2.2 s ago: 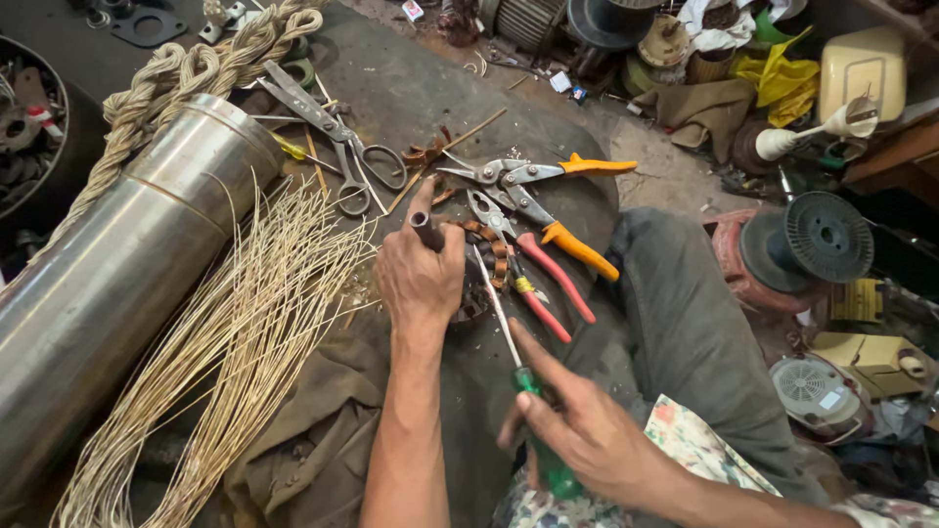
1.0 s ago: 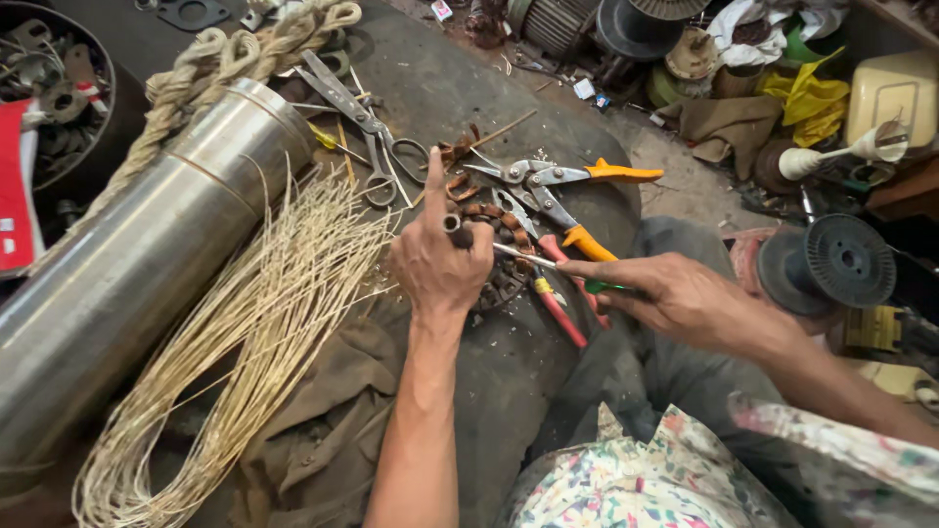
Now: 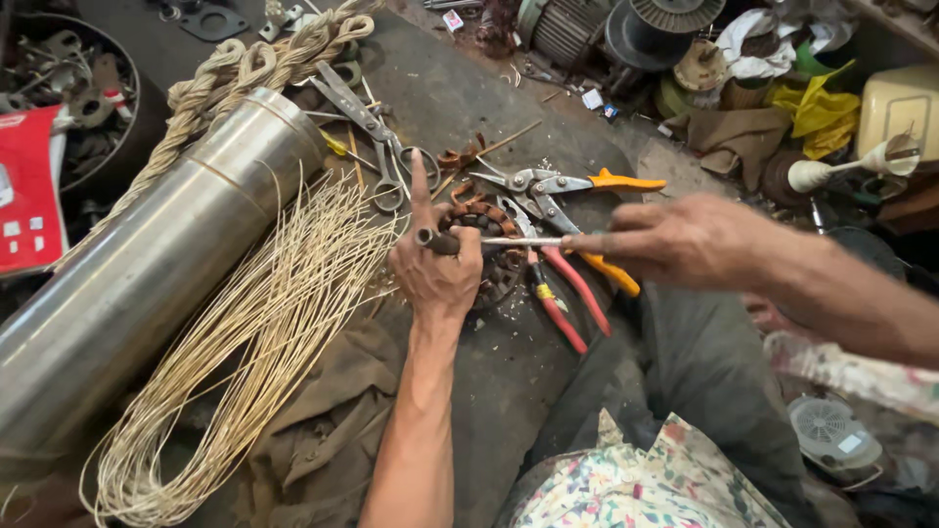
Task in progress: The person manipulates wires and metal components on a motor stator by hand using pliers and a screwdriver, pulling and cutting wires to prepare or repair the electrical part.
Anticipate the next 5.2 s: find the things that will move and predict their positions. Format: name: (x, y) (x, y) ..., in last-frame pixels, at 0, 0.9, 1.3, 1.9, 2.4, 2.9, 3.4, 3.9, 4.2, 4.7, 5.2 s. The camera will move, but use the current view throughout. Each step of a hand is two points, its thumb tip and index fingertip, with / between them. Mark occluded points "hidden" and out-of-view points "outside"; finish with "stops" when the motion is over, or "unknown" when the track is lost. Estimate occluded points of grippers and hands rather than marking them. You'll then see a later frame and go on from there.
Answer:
motor stator with copper windings: (481, 255) (484, 246) (480, 250) (481, 251) (492, 245) (486, 248) (434, 228) (447, 228) (454, 233) (472, 237) (481, 252)
green-handled screwdriver: (572, 243) (640, 289) (658, 314) (657, 266) (587, 244) (506, 219) (533, 221) (454, 296) stops
red-handled pliers: (544, 265) (544, 265) (544, 265) (544, 265) (544, 265) (544, 265) (544, 265) (545, 259) (564, 269) (623, 341) (612, 344)
left hand: (456, 228)/(409, 150) (450, 219)/(420, 150) (444, 224)/(433, 160) (446, 224)/(433, 162) (452, 216)/(434, 157) (443, 219)/(426, 167) (402, 198)/(418, 157) (414, 204)/(425, 165) (418, 214)/(423, 168) (432, 229)/(410, 157) (448, 245)/(440, 169)
right hand: (633, 273)/(557, 239) (671, 320)/(664, 269) (717, 337)/(716, 290) (720, 297)/(685, 251) (520, 138)/(546, 130) (493, 140)/(499, 123) (614, 211)/(588, 200) (553, 323)/(549, 247) (592, 326)/(594, 289) (705, 427)/(628, 366) (732, 409)/(663, 387)

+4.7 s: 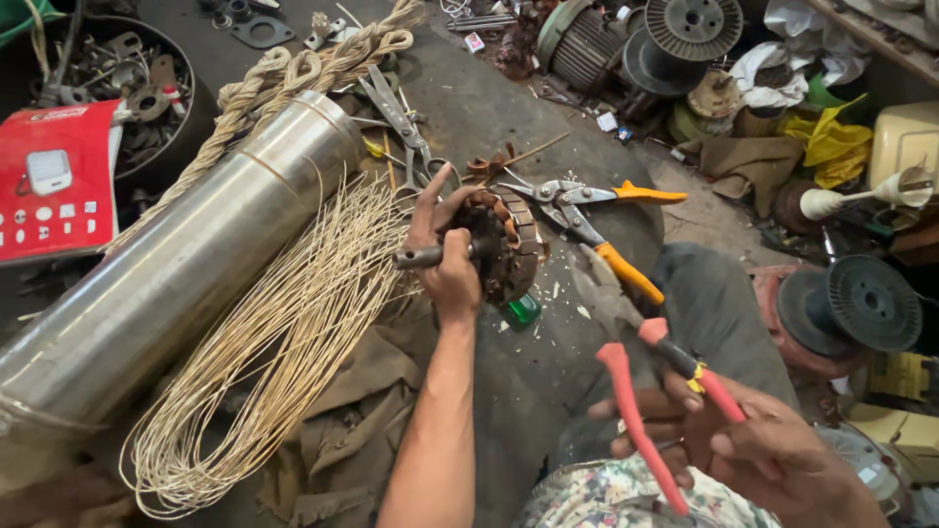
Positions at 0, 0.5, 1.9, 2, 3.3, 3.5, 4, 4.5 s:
motor stator with copper windings: (500, 245) (510, 258) (541, 236) stops
red-handled pliers: (643, 352) (633, 354) (654, 339) (650, 340) (661, 332) (648, 333) (647, 335) (635, 330)
left hand: (463, 235)/(447, 166) (479, 250)/(476, 178) (559, 251)/(507, 179) (572, 243)/(510, 176) (569, 243)/(515, 170) (566, 240)/(512, 171) (565, 242)/(515, 172) (571, 247)/(519, 172)
right hand: (723, 438)/(646, 378) (750, 422)/(682, 398) (691, 414)/(655, 386) (686, 415)/(658, 400) (721, 402)/(692, 392) (715, 406)/(658, 378) (719, 398)/(644, 349) (652, 426)/(629, 367)

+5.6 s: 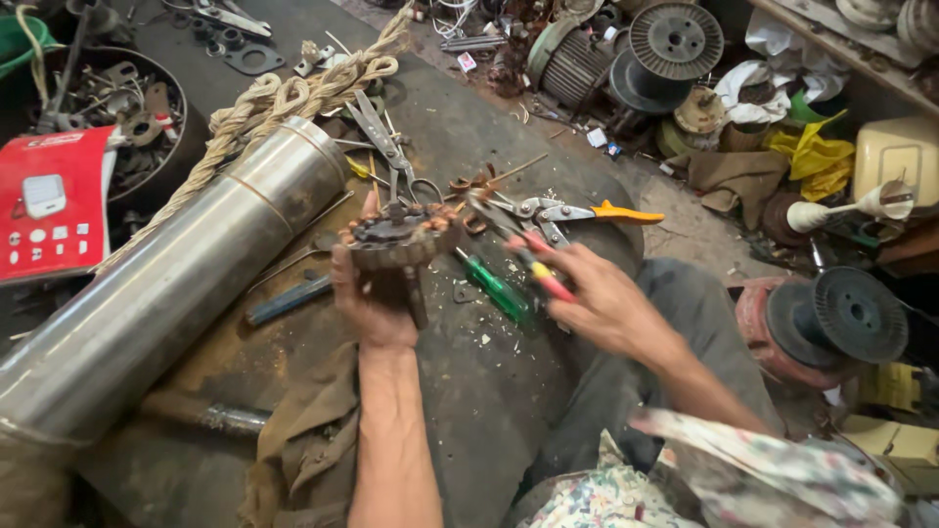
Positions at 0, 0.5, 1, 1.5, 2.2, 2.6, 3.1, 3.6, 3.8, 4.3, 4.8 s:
motor stator with copper windings: (399, 239) (426, 256) (443, 300) (443, 300) (443, 300) (443, 300) (310, 217) (387, 241) (417, 265) (456, 303) (458, 298)
red-handled pliers: (522, 252) (499, 244) stops
left hand: (339, 250)/(375, 195) (425, 261)/(377, 184) (462, 298)/(389, 233) (932, 409)/(892, 337) outside (607, 372)/(605, 355) (263, 235)/(193, 207) (366, 245)/(288, 220) (401, 257)/(330, 231) (420, 271)/(399, 238) (422, 268)/(407, 240)
right hand: (553, 307)/(535, 249) (683, 330)/(684, 289) (804, 353)/(796, 330) (730, 195)/(725, 178) (853, 198)/(870, 173) (744, 285)/(741, 262) (563, 368)/(545, 334) (668, 505)/(600, 509) (608, 414)/(582, 387) (578, 363)/(564, 341) (498, 332)/(493, 322)

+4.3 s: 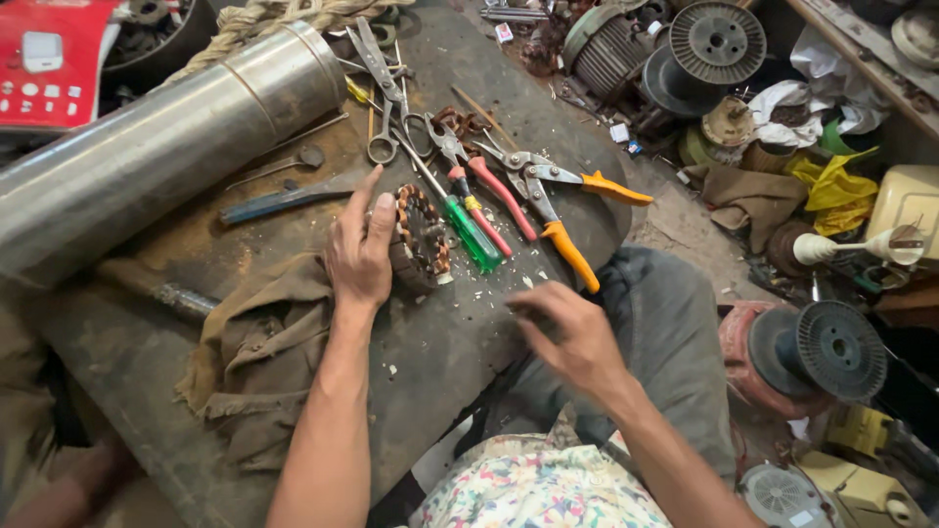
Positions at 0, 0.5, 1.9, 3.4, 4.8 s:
motor stator with copper windings: (418, 239) (422, 237) (465, 252) (462, 270) (467, 268)
red-handled pliers: (471, 177) (471, 177) (471, 177) (470, 171) (384, 22)
left hand: (385, 195)/(377, 165) (389, 193)/(386, 171) (400, 211)/(337, 148) (451, 221)/(443, 196) (456, 217)/(452, 203)
right hand: (523, 323)/(514, 300) (454, 279)/(453, 269) (451, 313)/(500, 234) (497, 278)/(491, 193) (454, 128)/(445, 110)

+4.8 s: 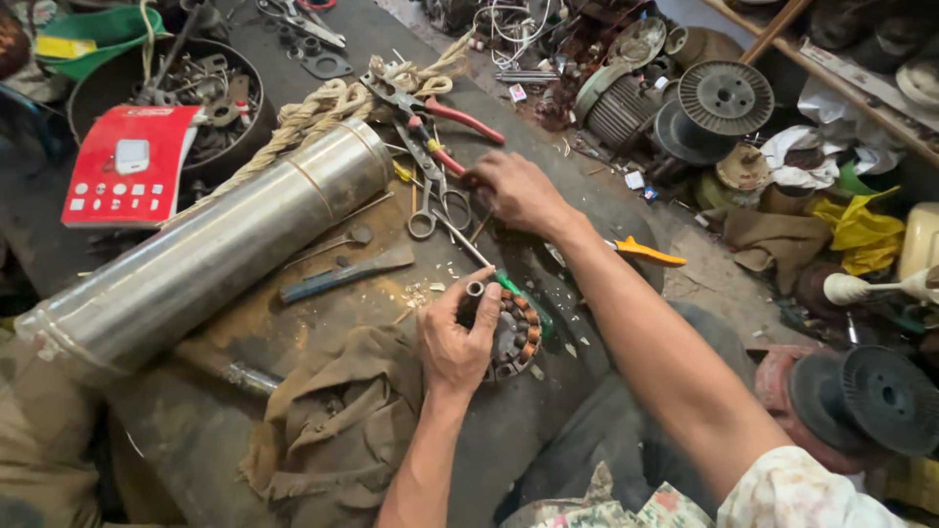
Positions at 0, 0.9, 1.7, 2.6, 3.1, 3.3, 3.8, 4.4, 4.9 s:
motor stator with copper windings: (506, 333) (506, 320) (506, 301) (505, 301) (505, 297) stops
orange-handled tin snips: (602, 255) (600, 275) (633, 433) (607, 417) (590, 413) (586, 408) (583, 406) (598, 408) (587, 407)
left hand: (495, 285)/(488, 270) (497, 274)/(490, 268) (514, 278)/(508, 262) (513, 272)/(506, 260) (496, 257)/(494, 237) (493, 257)/(492, 225) (490, 257)/(488, 219) stops
right hand: (480, 193)/(471, 177) (605, 336)/(626, 244) (677, 514)/(647, 444) (657, 479)/(634, 440) (618, 483)/(600, 442) (609, 478)/(590, 435) (605, 470)/(605, 406) (628, 477)/(620, 417) (616, 475)/(612, 416)

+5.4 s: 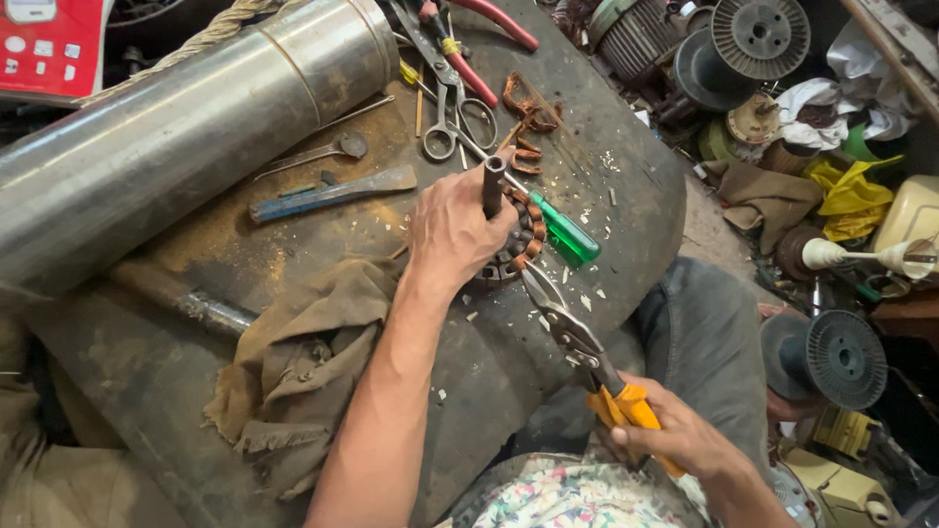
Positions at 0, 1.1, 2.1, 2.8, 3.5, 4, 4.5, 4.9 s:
orange-handled tin snips: (602, 373) (583, 376) (601, 388) (579, 389) (585, 384) (626, 370) (598, 391) (575, 387)
right hand: (618, 436)/(597, 391) (593, 438)/(592, 368) (614, 447)/(612, 390) (589, 454)/(568, 419) (592, 448)/(598, 381) (647, 433)/(619, 378) (605, 448)/(609, 388) (574, 441)/(582, 380)

